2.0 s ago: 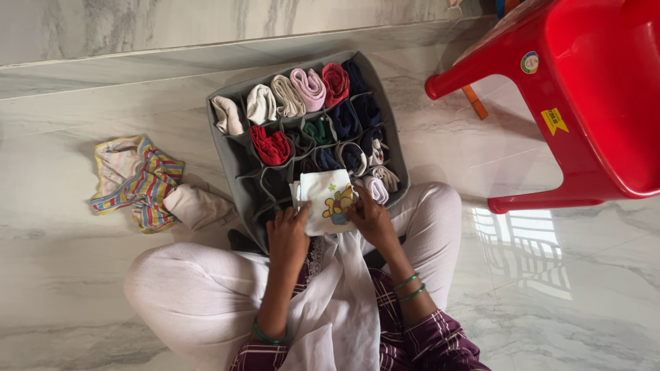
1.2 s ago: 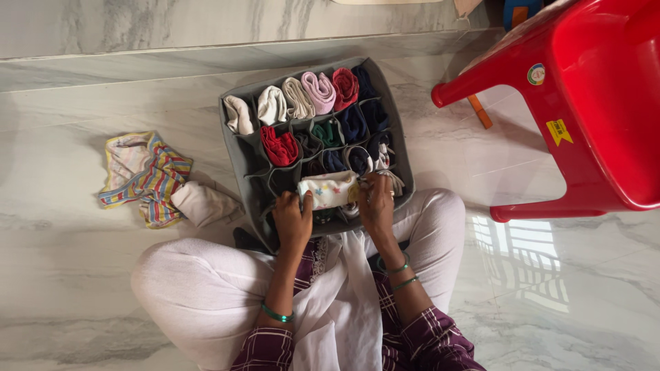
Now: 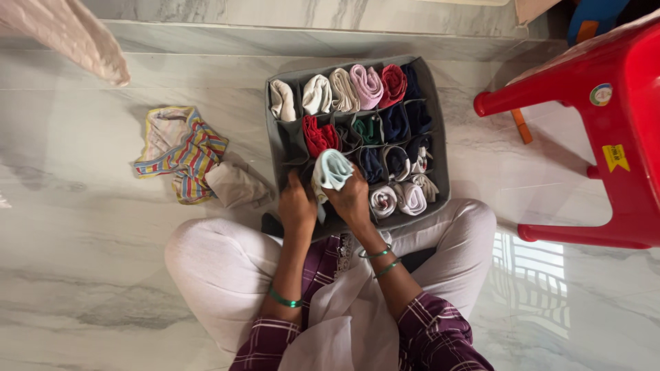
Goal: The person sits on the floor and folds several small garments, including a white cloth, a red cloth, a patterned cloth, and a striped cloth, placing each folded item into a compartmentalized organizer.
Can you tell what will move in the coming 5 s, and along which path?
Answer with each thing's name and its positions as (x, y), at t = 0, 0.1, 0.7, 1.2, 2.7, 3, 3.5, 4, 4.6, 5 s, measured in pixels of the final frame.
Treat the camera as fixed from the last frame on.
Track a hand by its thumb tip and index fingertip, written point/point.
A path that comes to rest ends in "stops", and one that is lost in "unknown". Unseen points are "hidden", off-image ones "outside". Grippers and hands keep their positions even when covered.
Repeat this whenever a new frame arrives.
white cartoon-print cloth: (331, 171) (324, 169) (325, 173) (327, 172) (393, 182) (385, 182) (386, 188) (381, 191) stops
left hand: (312, 181)/(298, 171) (312, 183)/(304, 177) (318, 186)/(313, 179) (318, 187)/(319, 177) (370, 184)/(367, 177) (344, 200)/(333, 190) (336, 207)/(326, 206) (340, 193)/(331, 193) (336, 234)/(339, 218) (336, 220)/(334, 208)
right hand: (322, 179)/(335, 164) (320, 179)/(333, 168) (327, 198)/(334, 154) (334, 182)/(332, 173) (418, 192)/(430, 178) (438, 197)/(449, 193) (438, 199)/(446, 197) (433, 190)/(438, 191) (447, 227)/(444, 216) (440, 217)/(444, 204)

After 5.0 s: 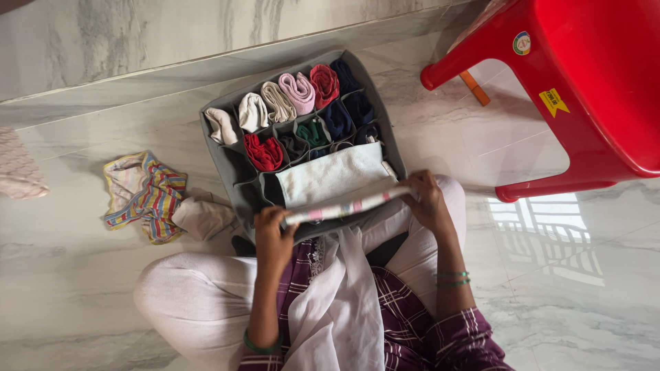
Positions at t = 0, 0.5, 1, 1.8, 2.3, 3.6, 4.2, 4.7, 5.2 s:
white cartoon-print cloth: (336, 185) (333, 178) (334, 177) (338, 178) (341, 178) (343, 179) (342, 177) (341, 177) (343, 202)
left hand: (297, 222)/(291, 212) (286, 187)/(274, 181) (370, 197)/(357, 170) (369, 215)/(369, 194) (375, 186)/(358, 170) (379, 188)/(367, 175) (324, 185)/(315, 176) (330, 184)/(308, 175) (337, 211)/(316, 162)
right hand: (399, 196)/(400, 182) (378, 154)/(383, 144) (383, 164)/(392, 155) (374, 173)/(370, 169) (387, 188)/(387, 175) (353, 215)/(355, 201) (358, 205)/(360, 196) (352, 187)/(369, 176) (368, 211)/(370, 190)

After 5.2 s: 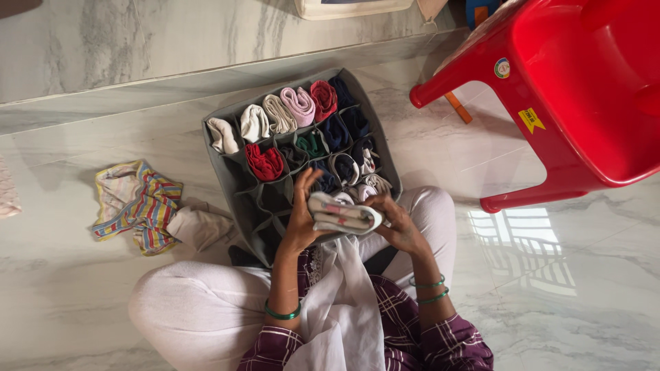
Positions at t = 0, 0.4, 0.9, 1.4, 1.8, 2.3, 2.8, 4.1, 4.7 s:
white cartoon-print cloth: (342, 214) (343, 195) (351, 212) (339, 213) (337, 198) (275, 198) (277, 203) (272, 192) (272, 192)
plain beige garment: (198, 227) (198, 227) (198, 227) (198, 227) (198, 227) (198, 227) (198, 227) (176, 193) (315, 192)
left hand: (338, 224)/(317, 175) (334, 202)/(326, 196) (340, 218)/(338, 199) (317, 228)/(320, 212) (321, 224)/(327, 213) (264, 207)/(258, 196) (267, 205)/(263, 194) (177, 200)/(166, 194) (313, 211)/(293, 200)
right hand: (365, 223)/(367, 203) (367, 200)/(365, 189) (362, 210)/(360, 196) (372, 211)/(361, 195) (342, 206)/(339, 192) (277, 203)/(277, 184) (269, 193)/(280, 182) (315, 198)/(313, 189) (335, 194)/(319, 198)

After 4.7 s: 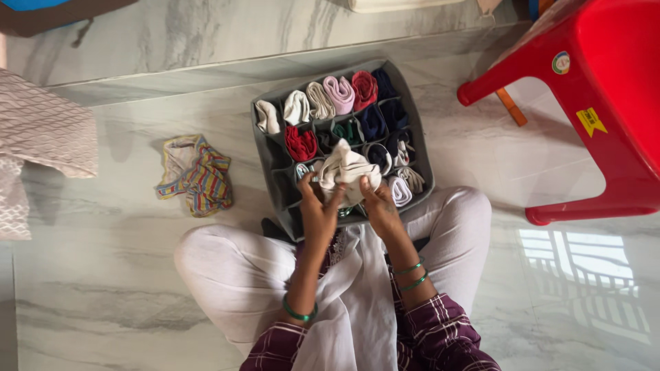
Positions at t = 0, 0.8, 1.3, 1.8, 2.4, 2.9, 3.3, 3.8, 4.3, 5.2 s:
plain beige garment: (344, 173) (401, 188) (380, 186) (379, 186) (383, 183) (393, 207) (362, 197) (365, 192) stops
left hand: (341, 191)/(323, 180) (355, 199)/(357, 189) (340, 193)/(336, 192) (363, 224)/(359, 222) (337, 200)/(331, 193) (323, 199)/(284, 169) (297, 158)/(261, 137) (318, 222)/(312, 207) (334, 188)/(322, 178) (330, 226)/(337, 218)
right hand: (366, 179)/(350, 182) (438, 173)/(432, 175) (438, 181)/(449, 169) (431, 179)/(438, 172) (438, 169)/(447, 168) (463, 200)/(484, 174) (445, 162)/(457, 146) (426, 217)/(424, 207) (379, 170)/(385, 158) (375, 236)/(372, 219)

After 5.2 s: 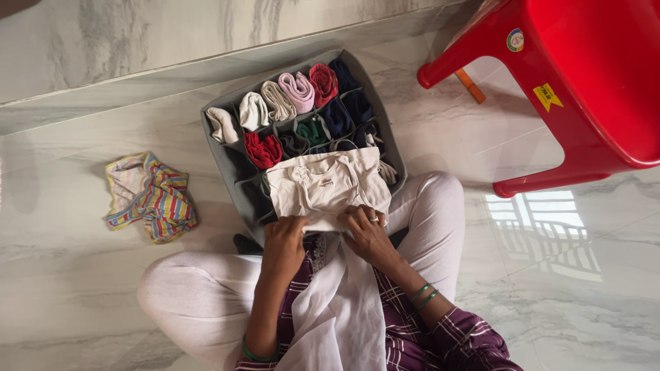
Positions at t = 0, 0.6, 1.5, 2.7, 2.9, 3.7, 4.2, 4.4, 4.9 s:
plain beige garment: (328, 189) (324, 179) (326, 178) (344, 177) (331, 193) (366, 178) (340, 181) (334, 181) (341, 184)
left hand: (300, 232)/(306, 223) (285, 175)/(271, 170) (276, 192)/(263, 198) (279, 180)/(273, 179) (282, 199)/(272, 187) (302, 162)/(315, 147) (371, 222)/(358, 203) (342, 195)/(341, 195) (320, 187)/(325, 190)
right hand: (347, 234)/(343, 218) (366, 158)/(367, 148) (378, 166)/(389, 161) (393, 178)/(398, 164) (392, 195)/(404, 178) (406, 214)/(403, 208) (371, 204)/(357, 196) (347, 180)/(340, 172) (369, 203)/(353, 192)

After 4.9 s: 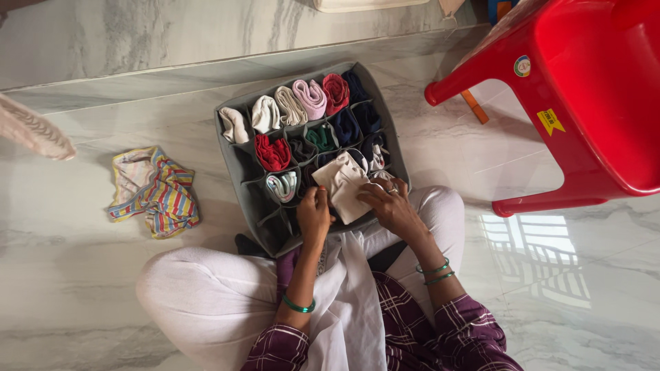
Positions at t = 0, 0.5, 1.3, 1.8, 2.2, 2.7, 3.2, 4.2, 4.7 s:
plain beige garment: (344, 187) (346, 189) (346, 185) (345, 179) (333, 172) (348, 182) (301, 183) (264, 147) (250, 157)
left hand: (324, 188)/(328, 192) (335, 189)/(333, 186) (329, 185)/(327, 180) (351, 220)/(341, 186) (328, 178)/(313, 174) (340, 189)/(311, 166) (277, 169)/(273, 160) (243, 174)/(242, 168) (241, 172)/(239, 169)
right hand: (372, 207)/(357, 196) (352, 181)/(356, 170) (364, 201)/(364, 189) (365, 189)/(361, 179) (334, 160)/(342, 146) (352, 184)/(361, 169) (305, 179)/(309, 168) (263, 150)/(266, 148) (247, 146)/(247, 138)

